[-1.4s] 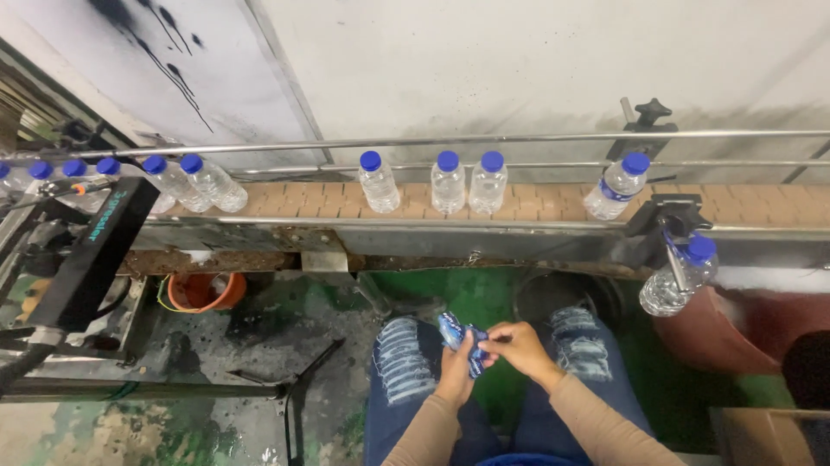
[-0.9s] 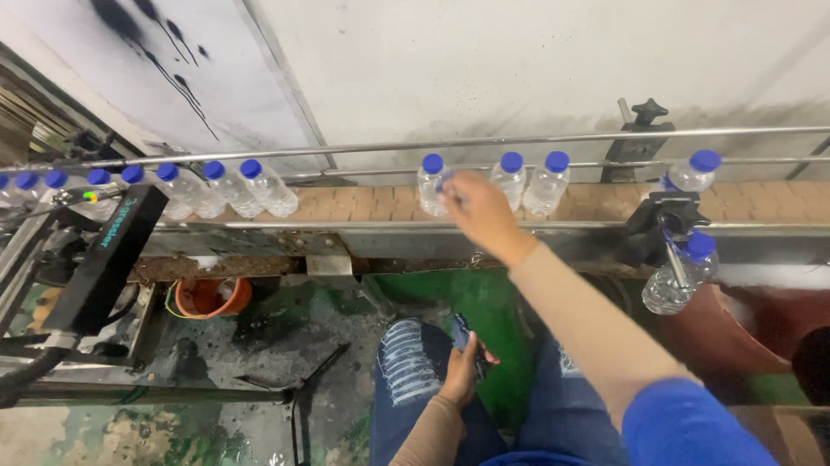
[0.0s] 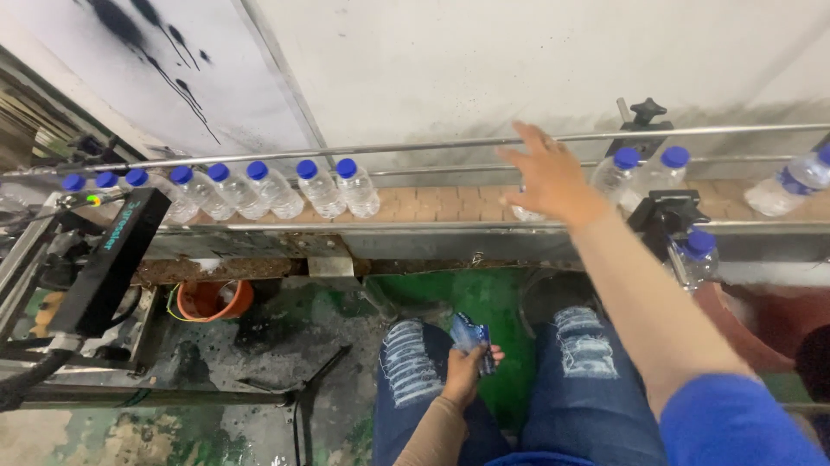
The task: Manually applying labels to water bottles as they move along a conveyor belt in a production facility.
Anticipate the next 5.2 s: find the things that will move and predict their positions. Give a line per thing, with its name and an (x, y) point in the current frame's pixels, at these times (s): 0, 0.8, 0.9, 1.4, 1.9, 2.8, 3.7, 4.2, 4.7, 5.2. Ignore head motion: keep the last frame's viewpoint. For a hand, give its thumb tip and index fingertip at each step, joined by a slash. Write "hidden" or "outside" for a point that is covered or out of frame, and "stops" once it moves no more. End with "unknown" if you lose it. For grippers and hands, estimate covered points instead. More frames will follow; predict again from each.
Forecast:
blue sleeve label: hidden (460, 291) (441, 253) (380, 157) (449, 165) hidden (724, 174) (724, 174) hidden hidden
blue sleeve label: hidden hidden hidden hidden hidden hidden (549, 155) (579, 183) (675, 170) (675, 170)
blue sleeve label: hidden hidden hidden hidden hidden hidden hidden hidden (479, 341) (515, 171)
left hand: (486, 342)/(491, 342) (463, 331)/(473, 331) (468, 332)/(479, 334) (489, 346)/(495, 339) (491, 347)/(501, 341) (493, 345)/(488, 342) (479, 335)/(484, 350) (492, 349)/(499, 355) (477, 333)/(478, 332) (479, 334)/(488, 348)
right hand: (499, 202)/(493, 149) (466, 286)/(458, 294) (450, 253)/(447, 257) (407, 172)/(414, 162) (480, 165)/(468, 158) (536, 186)/(551, 148) (525, 170)/(529, 164) (592, 193)/(576, 165) (476, 345)/(479, 337) (507, 178)/(510, 170)

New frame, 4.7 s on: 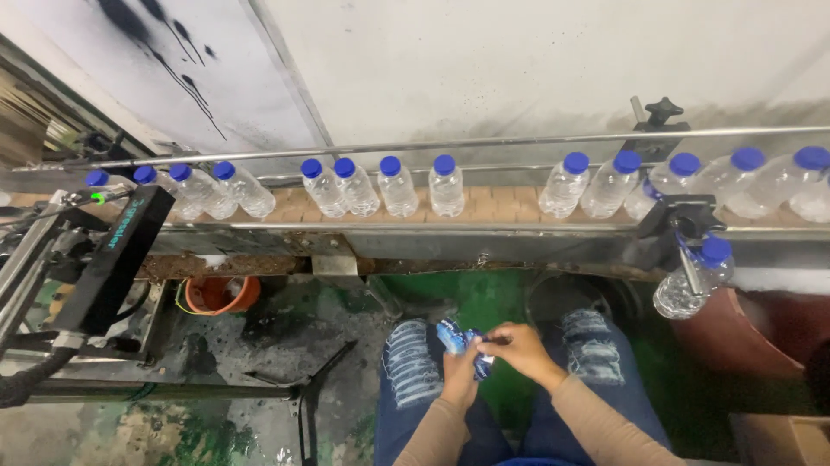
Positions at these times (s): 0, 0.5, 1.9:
blue sleeve label: (481, 344) (521, 173) (673, 186)
left hand: (479, 336)/(480, 334) (482, 336)/(491, 351) (474, 333)/(482, 335)
right hand: (478, 348)/(482, 340) (512, 180)/(515, 172) (499, 278)/(501, 282)

